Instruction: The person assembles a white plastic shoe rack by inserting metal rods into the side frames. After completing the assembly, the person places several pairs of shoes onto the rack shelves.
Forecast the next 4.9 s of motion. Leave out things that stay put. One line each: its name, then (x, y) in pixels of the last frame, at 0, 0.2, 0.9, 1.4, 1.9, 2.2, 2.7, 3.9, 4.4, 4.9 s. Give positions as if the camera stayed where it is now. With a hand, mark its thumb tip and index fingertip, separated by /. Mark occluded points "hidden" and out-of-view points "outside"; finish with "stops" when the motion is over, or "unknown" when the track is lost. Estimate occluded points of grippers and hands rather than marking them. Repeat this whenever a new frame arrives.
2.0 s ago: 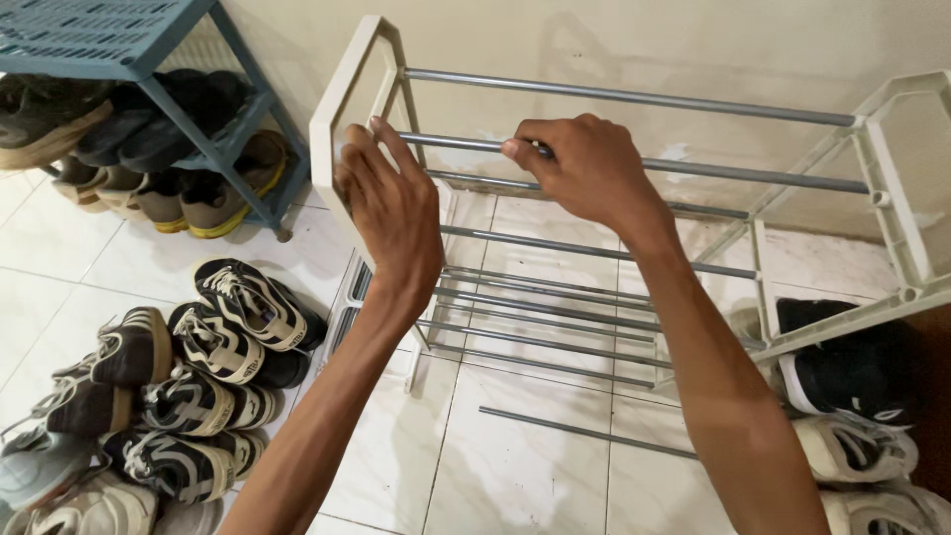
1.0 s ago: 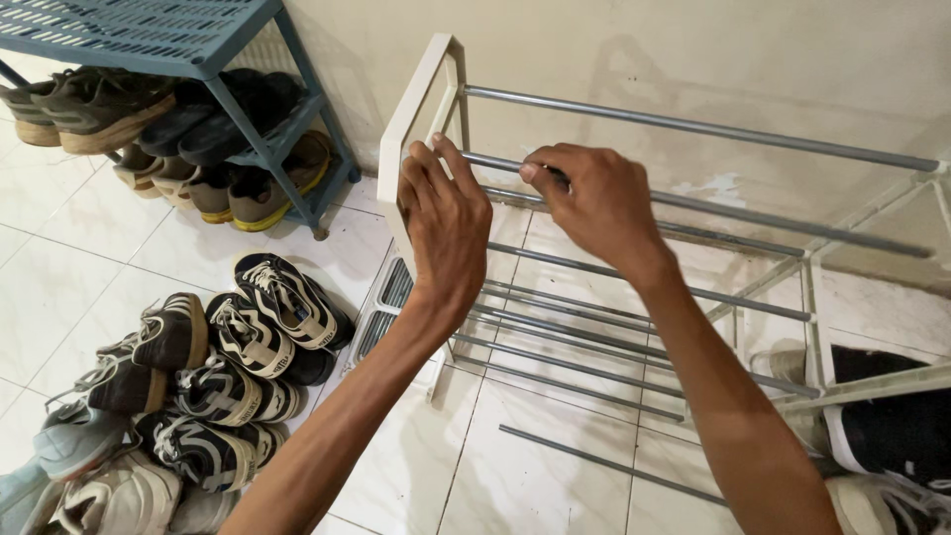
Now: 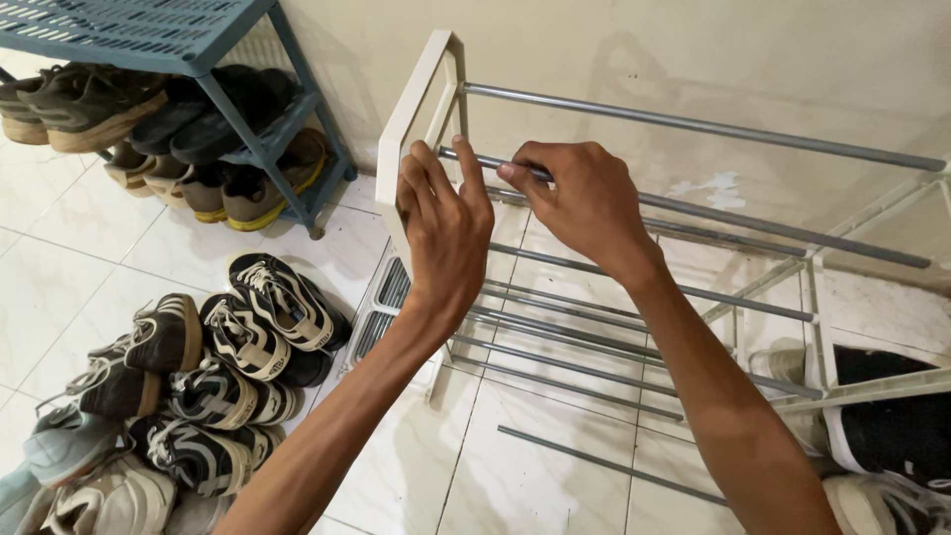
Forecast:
gray metal rod: (681, 207) (670, 213) (680, 214) (674, 211) (673, 195) (660, 187) (623, 176) (613, 181) (610, 180) (624, 164)
white plastic shoe rack with metal rods: (636, 278) (635, 279) (638, 283) (643, 282) (661, 268) (661, 268) (640, 247) (620, 253) (615, 253) (623, 244)
left hand: (443, 206)/(449, 145) (443, 195)/(450, 141) (444, 206)/(449, 144) (460, 198)/(459, 144) (540, 191)/(529, 145) (679, 208)/(696, 172) (894, 223)/(922, 191) (867, 215)/(938, 184) (870, 211)/(941, 184) (892, 204)/(941, 186)
right hand: (502, 176)/(517, 182) (503, 177)/(519, 189) (498, 178)/(521, 180) (503, 171)/(521, 182) (550, 170)/(590, 174) (748, 159)/(746, 160) (883, 270)/(937, 219) (906, 286)/outside (912, 278)/outside (910, 285)/outside

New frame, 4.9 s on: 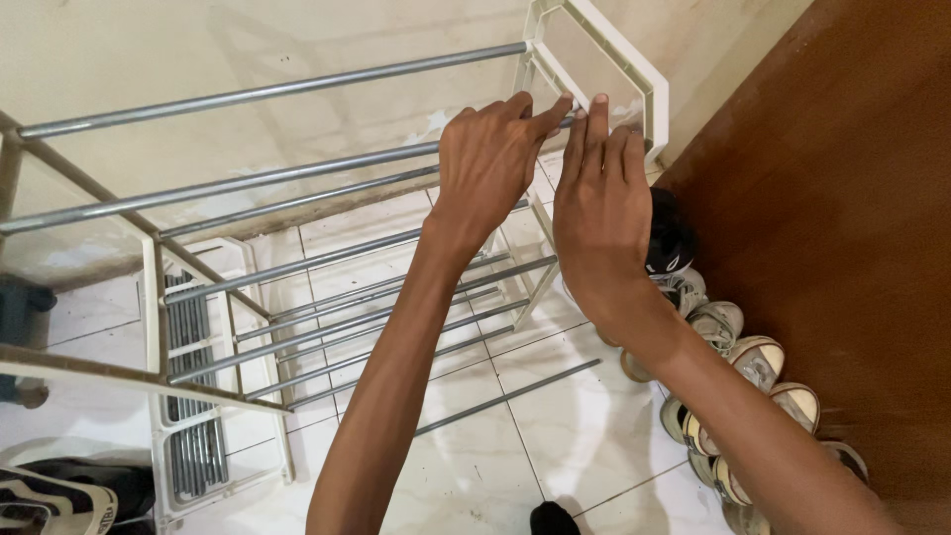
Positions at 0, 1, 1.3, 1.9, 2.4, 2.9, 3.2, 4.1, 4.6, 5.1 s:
left hand: (542, 125)/(565, 98) (536, 116)/(560, 98) (537, 113)/(556, 100) (547, 127)/(538, 110) (542, 129)/(513, 138) (552, 124)/(521, 140) (529, 131)/(510, 125) (538, 127)/(506, 137) (530, 132)/(509, 132) (531, 131)/(505, 144)
right hand: (584, 185)/(588, 110) (586, 189)/(582, 113) (580, 186)/(578, 110) (581, 177)/(585, 107) (576, 167)/(593, 113) (576, 167)/(589, 113) stops

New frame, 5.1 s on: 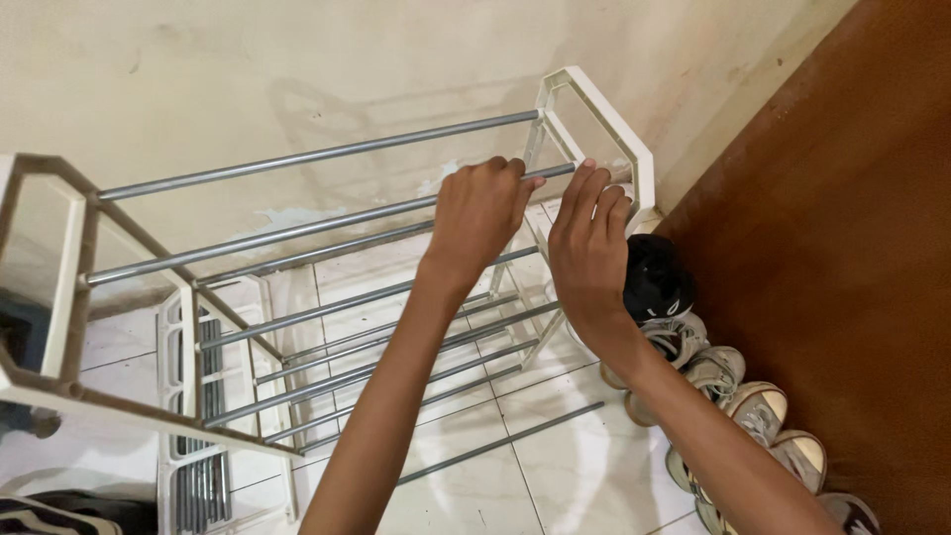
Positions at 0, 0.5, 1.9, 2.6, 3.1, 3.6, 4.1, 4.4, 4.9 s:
gray metal rod: (339, 221) (337, 253) stops
gray metal rod: (501, 443) (501, 443) (501, 443) (501, 443) (502, 468) (501, 418) (472, 378) (441, 356) (420, 335)
white plastic shoe rack with metal rods: (374, 294) (375, 382) stops
left hand: (538, 179)/(515, 190) (470, 243)/(482, 191) (389, 324)/(397, 293) (493, 473)/(487, 454) (479, 482)/(488, 469) (495, 426)/(499, 419) (450, 391)/(442, 382) (378, 377)/(373, 365) (259, 384)/(251, 369)
right hand: (587, 213)/(594, 164) (498, 253)/(531, 191) (419, 321)/(427, 272) (534, 414)/(537, 409) (546, 442)/(547, 437) (506, 433)/(502, 397) (461, 386)/(477, 376) (427, 368)/(440, 350) (355, 348)/(368, 338)

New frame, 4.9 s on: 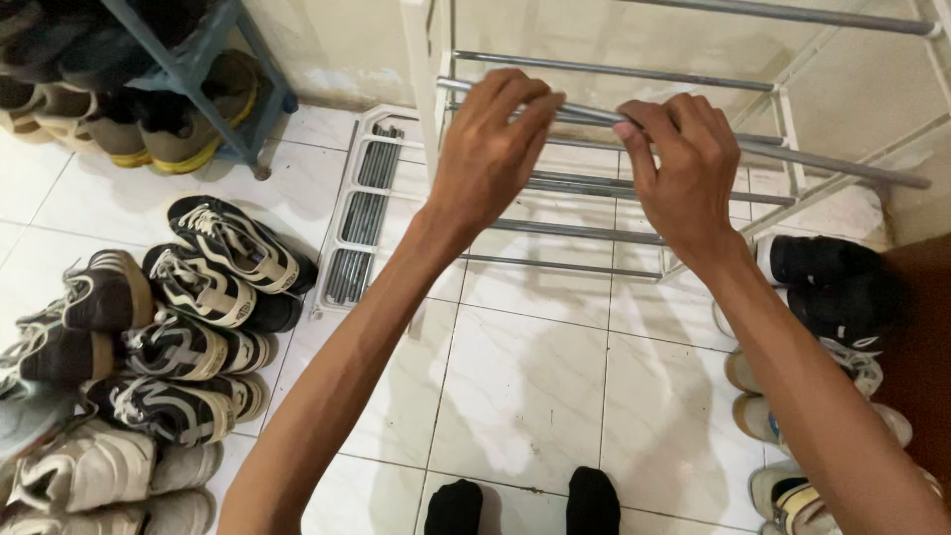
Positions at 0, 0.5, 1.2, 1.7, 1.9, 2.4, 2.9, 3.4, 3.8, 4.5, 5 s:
gray metal rod: (676, 131) (651, 122) (672, 102) (660, 124) (644, 131) (650, 134) (665, 100) (668, 101) (662, 103) (660, 107) (639, 76)
white plastic shoe rack with metal rods: (617, 126) (602, 133) (596, 141) (597, 139) (597, 138) (596, 136) (597, 132) (595, 134) (595, 137) (603, 118) (603, 118)
left hand: (546, 115)/(557, 93) (431, 79)/(398, 40) (416, 82)/(398, 56) (416, 76)/(397, 55) (416, 75)/(396, 52) (416, 74)/(398, 52) (414, 72)/(396, 52) (408, 78)/(389, 56) (404, 80)/(384, 58) (410, 80)/(386, 51) (658, 89)/(677, 63)
right hand: (616, 124)/(627, 122) (607, 113)/(615, 106) (608, 90)/(618, 92) (598, 106)/(602, 107) (594, 111)/(599, 111) (591, 116)/(596, 116) (578, 91)/(586, 86) (568, 88)/(572, 88) (530, 89)/(541, 76) (533, 85)/(546, 88) (732, 64)/(737, 72)

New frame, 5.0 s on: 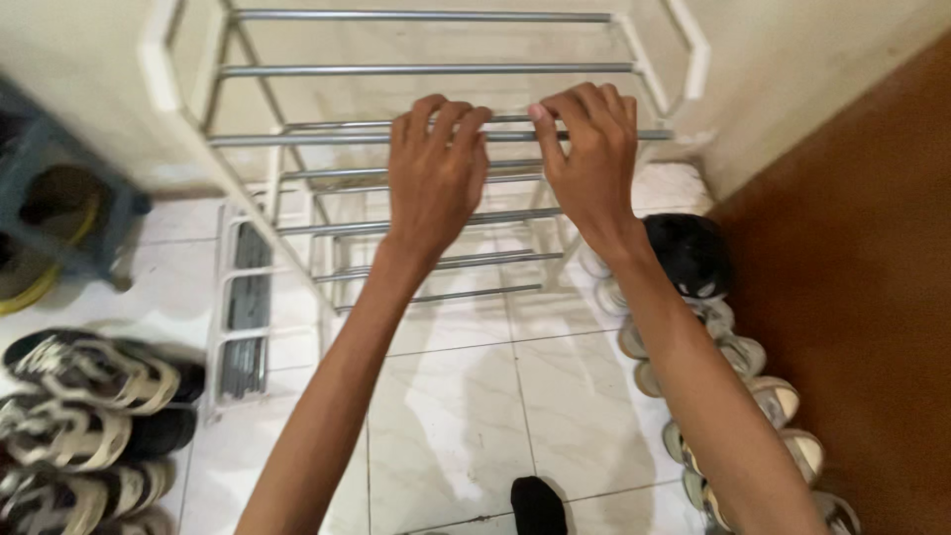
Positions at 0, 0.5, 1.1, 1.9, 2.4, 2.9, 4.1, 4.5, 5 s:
gray metal rod: (443, 138) (421, 119) (419, 115) (415, 125) (416, 120) (419, 119) (430, 108) stops
white plastic shoe rack with metal rods: (438, 169) (438, 169) (443, 147) (438, 154) (442, 151) (442, 151) (450, 142) stops
left hand: (478, 138)/(486, 115) (639, 120)/(637, 95) (630, 109)/(629, 103) (623, 115)/(639, 110) (613, 115)/(638, 106) (624, 114)/(625, 105) (603, 120)/(607, 104) (607, 115)/(610, 103) (603, 118)/(613, 97)
right hand: (533, 109)/(540, 114) (642, 139)/(676, 88) (629, 117)/(662, 64) (631, 122)/(669, 81) (629, 126)/(669, 84) (631, 124)/(667, 79) (636, 122)/(662, 89) stops

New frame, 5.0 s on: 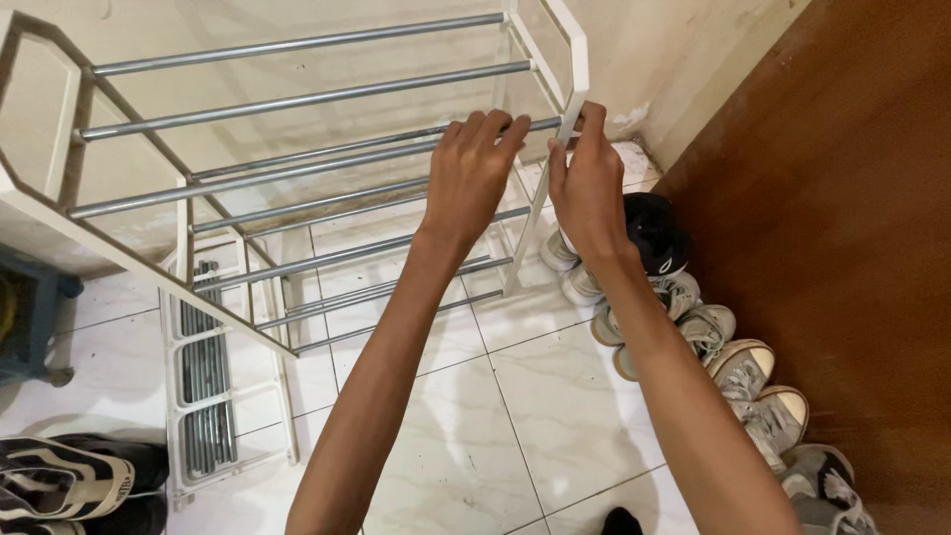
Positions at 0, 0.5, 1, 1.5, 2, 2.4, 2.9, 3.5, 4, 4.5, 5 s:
white plastic shoe rack with metal rods: (357, 193) (352, 198) (353, 200) (345, 198) (341, 208) (333, 203) (331, 200) (329, 202) (332, 219) (351, 207) (351, 193)
left hand: (518, 141)/(523, 120) (532, 131)/(520, 128) (536, 131)/(517, 131) (434, 225)/(434, 206) (287, 274)/(300, 264) (290, 252)/(297, 239) (291, 246)/(294, 233) (283, 261)/(293, 234) (357, 325)/(371, 291) (358, 316)/(367, 295) (358, 295)/(367, 281)
right hand: (556, 143)/(575, 110) (556, 147)/(575, 109) (559, 144)/(577, 111) (478, 229)/(474, 203) (473, 221)/(476, 220) (464, 209)/(466, 205) (464, 207)/(453, 196) (466, 207)/(454, 195) (473, 225)/(455, 210) (467, 225)/(457, 213) (461, 207)/(454, 193)

